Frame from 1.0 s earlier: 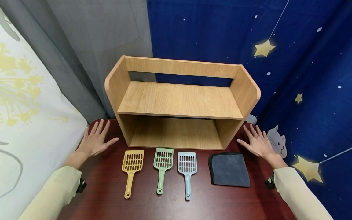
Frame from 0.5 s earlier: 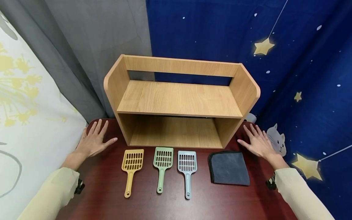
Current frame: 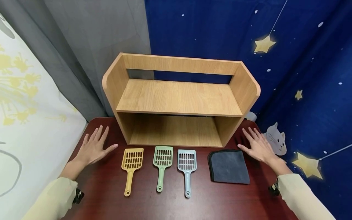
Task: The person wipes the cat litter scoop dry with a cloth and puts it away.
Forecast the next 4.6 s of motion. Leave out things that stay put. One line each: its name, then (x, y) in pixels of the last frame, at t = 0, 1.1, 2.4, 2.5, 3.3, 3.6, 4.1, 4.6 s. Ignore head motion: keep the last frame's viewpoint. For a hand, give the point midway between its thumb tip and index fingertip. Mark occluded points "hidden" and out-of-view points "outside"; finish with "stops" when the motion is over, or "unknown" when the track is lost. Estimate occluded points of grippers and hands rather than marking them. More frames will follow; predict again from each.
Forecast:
yellow litter scoop: (132, 164) (132, 164) (131, 164) (132, 164) (132, 159) (143, 152) (157, 147) (166, 148)
dark gray folded cloth: (229, 167) (229, 167) (229, 167) (229, 168) (234, 169) (230, 167) (221, 157) (209, 146)
left hand: (108, 136) (121, 161) (122, 166) (121, 167) (120, 166) (131, 158) (145, 151) (154, 150)
right hand: (239, 138) (222, 160) (209, 158) (210, 158) (219, 152) (222, 151) (219, 145) (206, 138)

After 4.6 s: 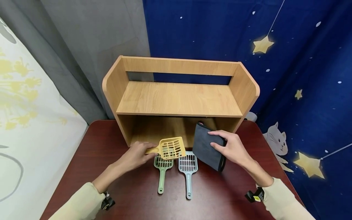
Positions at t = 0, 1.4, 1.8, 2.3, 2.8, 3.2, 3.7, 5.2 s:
yellow litter scoop: (166, 149) (180, 145) (176, 145) (180, 145) (179, 149) (186, 153) (179, 152) (181, 144)
dark gray folded cloth: (209, 147) (196, 149) (192, 148) (203, 146) (201, 140) (183, 135) (196, 138) (203, 144)
left hand: (155, 152) (172, 147) (171, 147) (167, 147) (167, 150) (172, 153) (167, 153) (167, 146)
right hand: (206, 139) (182, 139) (179, 141) (197, 137) (201, 133) (186, 134) (197, 135) (204, 133)

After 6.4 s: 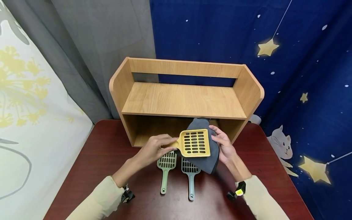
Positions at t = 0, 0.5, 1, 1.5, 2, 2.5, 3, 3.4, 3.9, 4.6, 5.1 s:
yellow litter scoop: (188, 144) (187, 147) (180, 146) (174, 143) (175, 140) (180, 138) (179, 138) (179, 137) (177, 136) (173, 137) (170, 123)
dark gray folded cloth: (203, 146) (195, 146) (210, 144) (212, 145) (204, 151) (194, 150) (198, 148) (192, 149) (194, 146) (206, 148) (215, 150)
left hand: (174, 145) (173, 148) (167, 146) (162, 145) (163, 143) (170, 142) (169, 143) (171, 142) (169, 141) (161, 142) (157, 127)
right hand: (207, 132) (202, 134) (216, 133) (216, 137) (204, 146) (186, 151) (195, 145) (186, 148) (192, 144) (209, 138) (218, 141)

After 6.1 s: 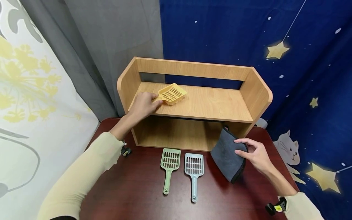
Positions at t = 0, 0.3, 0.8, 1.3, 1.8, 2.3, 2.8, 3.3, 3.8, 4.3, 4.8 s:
dark gray folded cloth: (229, 155) (228, 155) (228, 156) (227, 157) (228, 156) (230, 158) (232, 160) stops
left hand: (157, 101) (154, 98) (155, 97) (162, 100) (166, 102) (156, 101) (150, 126) (154, 147) (159, 160) (163, 165) (165, 165)
right hand: (233, 148) (232, 148) (232, 149) (231, 149) (233, 149) (234, 151) (236, 153) (239, 155) stops

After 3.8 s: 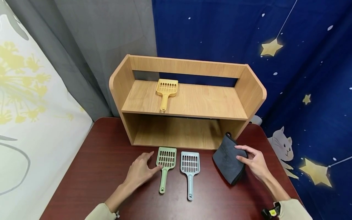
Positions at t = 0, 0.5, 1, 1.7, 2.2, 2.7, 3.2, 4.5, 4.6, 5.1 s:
green litter scoop: (166, 163) (166, 163) (166, 163) (164, 162) (162, 162) (160, 157) (164, 153) (190, 160) (190, 160) (185, 157)
dark gray folded cloth: (230, 159) (230, 159) (229, 159) (230, 159) (227, 158) (226, 157) (223, 149) (195, 140) (192, 139) (197, 139)
left hand: (154, 160) (159, 164) (161, 164) (154, 165) (152, 168) (149, 164) (154, 157) (178, 160) (179, 159) (174, 157)
right hand: (234, 153) (234, 153) (233, 153) (233, 152) (232, 151) (232, 148) (228, 144) (198, 138) (195, 137) (200, 137)

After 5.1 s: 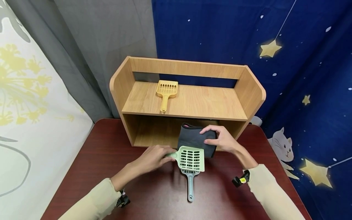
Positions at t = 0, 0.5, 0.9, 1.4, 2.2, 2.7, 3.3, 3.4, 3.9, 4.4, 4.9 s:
green litter scoop: (185, 158) (188, 157) (188, 157) (183, 155) (187, 152) (185, 155) (186, 156) (186, 156) (180, 153) (178, 150) (183, 151)
dark gray folded cloth: (197, 139) (193, 138) (191, 136) (202, 140) (193, 146) (201, 143) (196, 143) (197, 142) (206, 138) (215, 138) (204, 147)
left hand: (174, 157) (176, 157) (176, 156) (170, 155) (174, 152) (171, 154) (173, 155) (172, 155) (167, 154) (164, 152) (171, 153)
right hand: (200, 138) (195, 136) (193, 135) (205, 134) (196, 138) (204, 133) (199, 138) (201, 136) (211, 131) (219, 133) (197, 141)

